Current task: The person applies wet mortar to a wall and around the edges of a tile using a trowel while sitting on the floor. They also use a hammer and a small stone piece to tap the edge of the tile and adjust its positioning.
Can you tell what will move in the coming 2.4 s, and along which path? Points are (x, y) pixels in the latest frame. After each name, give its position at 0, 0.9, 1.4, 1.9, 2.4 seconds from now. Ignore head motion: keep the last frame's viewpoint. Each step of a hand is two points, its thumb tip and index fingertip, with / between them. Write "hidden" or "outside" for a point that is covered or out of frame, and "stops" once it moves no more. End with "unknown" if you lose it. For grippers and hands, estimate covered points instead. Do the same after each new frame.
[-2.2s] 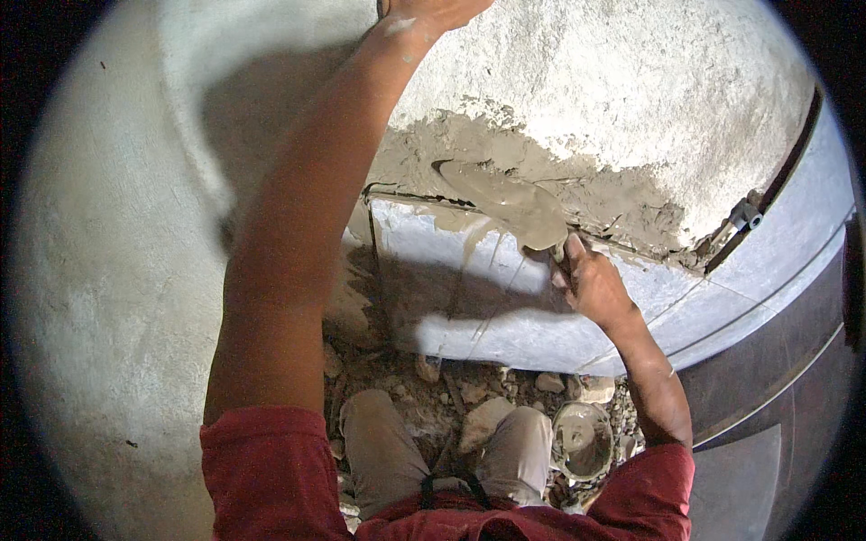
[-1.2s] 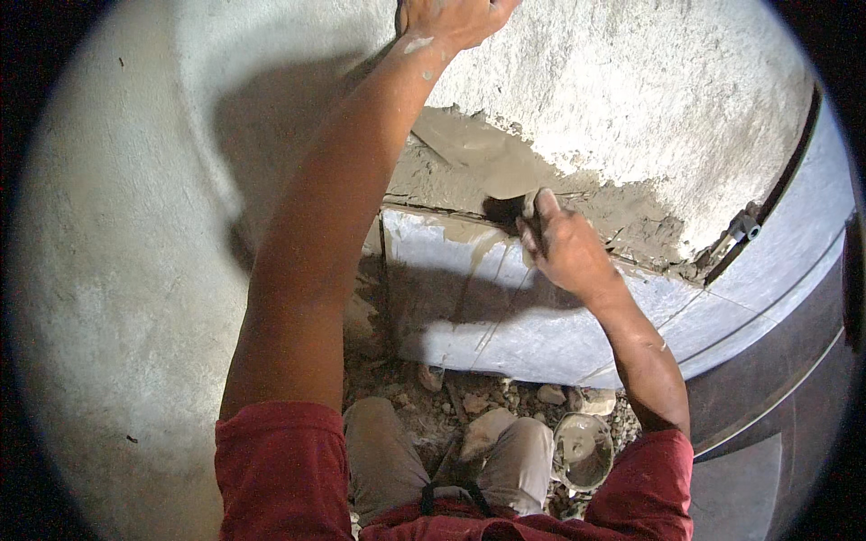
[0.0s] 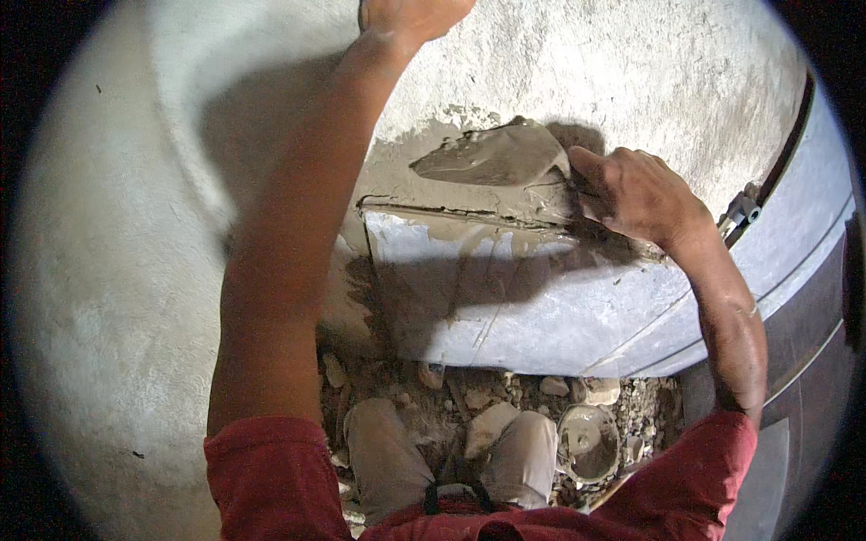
pointed steel trowel with wooden handle: (507, 157) (554, 244) (537, 225) (443, 277) (628, 288)
right hand: (589, 193)/(590, 168) (603, 304)/(607, 280) (578, 301)/(584, 276) (463, 320)/(474, 312) (617, 329)/(630, 323)

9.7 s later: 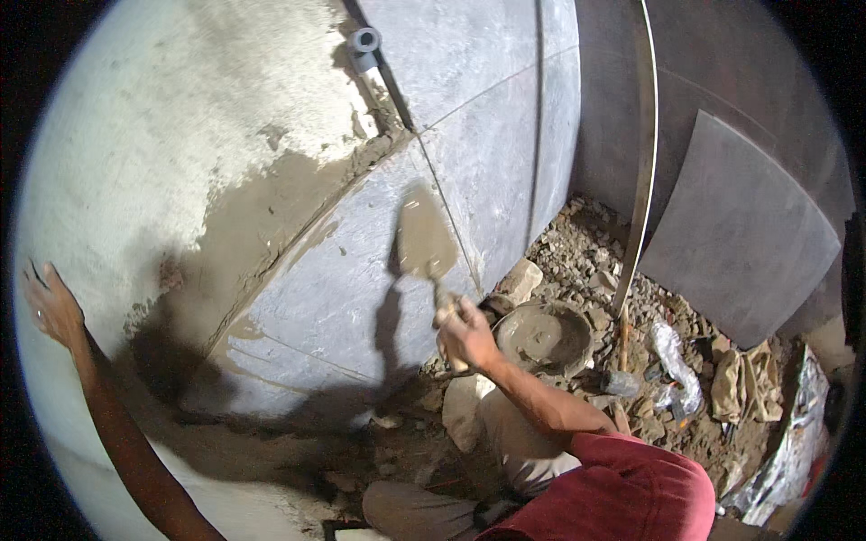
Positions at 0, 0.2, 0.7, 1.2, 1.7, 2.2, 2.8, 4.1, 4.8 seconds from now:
pointed steel trowel with wooden handle: (429, 254) (452, 299) (571, 347) (572, 308) (575, 335) (565, 328) (557, 343) stops
right hand: (443, 320)/(442, 301) (479, 368)/(481, 339) (599, 384)/(607, 362) (578, 361)/(587, 340) (614, 349)/(612, 329) (591, 328)/(597, 318) (437, 187)/(438, 137) (606, 396)/(601, 385) (578, 414)/(579, 410)

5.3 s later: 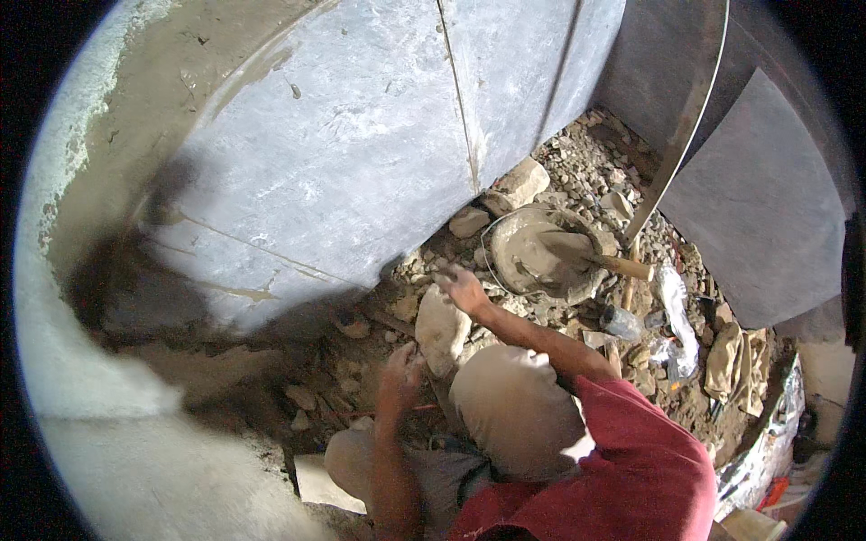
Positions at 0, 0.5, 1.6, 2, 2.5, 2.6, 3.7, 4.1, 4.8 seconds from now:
small metal hammer with wooden handle: (611, 370) (611, 370) (611, 370) (611, 370) (611, 370) (611, 370) (611, 370) (613, 359) (476, 243)
left hand: (419, 360)/(407, 346) (410, 370)/(400, 356) (500, 284)/(496, 277) (519, 306)/(508, 288) (508, 306)/(503, 297) (500, 321)/(496, 307) (466, 398)/(465, 375) (475, 400)/(478, 372) (459, 393)/(459, 371)
right hand: (435, 282)/(438, 274) (469, 321)/(468, 306) (604, 269)/(603, 256) (614, 265)/(613, 250) (647, 330)/(644, 317) (645, 326)/(641, 312) (642, 382)/(649, 371) (601, 392)/(611, 381) (483, 273)/(486, 279)

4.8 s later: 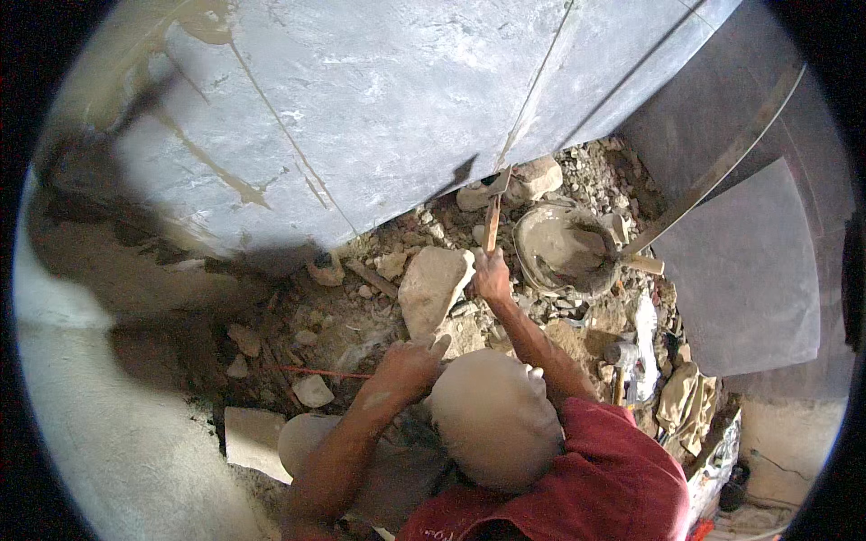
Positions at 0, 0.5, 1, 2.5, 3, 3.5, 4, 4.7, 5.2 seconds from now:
small metal hammer with wooden handle: (494, 215) (495, 211) (499, 210) outside outside outside outside outside outside
left hand: (444, 365)/(447, 342) (434, 362)/(441, 331) (429, 359)/(430, 335) (417, 325)/(423, 299) (419, 330)/(421, 302) (429, 327)/(431, 295) (423, 328)/(422, 298) (429, 336)/(432, 299) (431, 326)/(427, 286)
right hand: (486, 249)/(485, 256) (476, 234)/(482, 236) (471, 236)/(472, 243) unknown

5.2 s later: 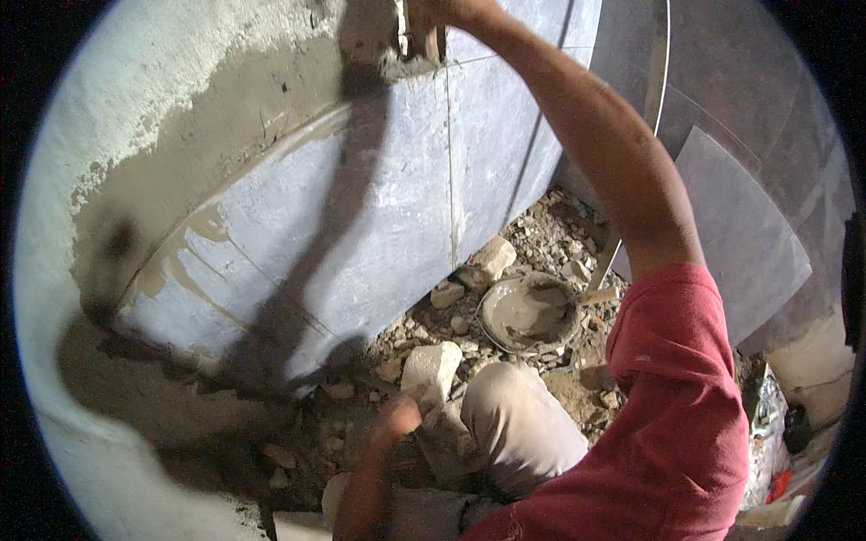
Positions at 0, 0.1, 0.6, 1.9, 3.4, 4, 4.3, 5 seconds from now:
small metal hammer with wooden handle: (425, 31) (424, 19) (431, 28) (444, 37) (634, 395) (637, 394) (632, 401) (635, 402)
left hand: (437, 406)/(427, 375) (437, 409)/(429, 379) (434, 402)/(433, 377) (440, 402)/(435, 376) (426, 99)/(446, 69) (422, 96)/(452, 73) (420, 102)/(449, 74) (437, 92)/(451, 68)
right hand: outside outside outside outside (628, 400)/(630, 400) (630, 394)/(632, 396) (629, 402)/(634, 402) (631, 403)/(633, 404)

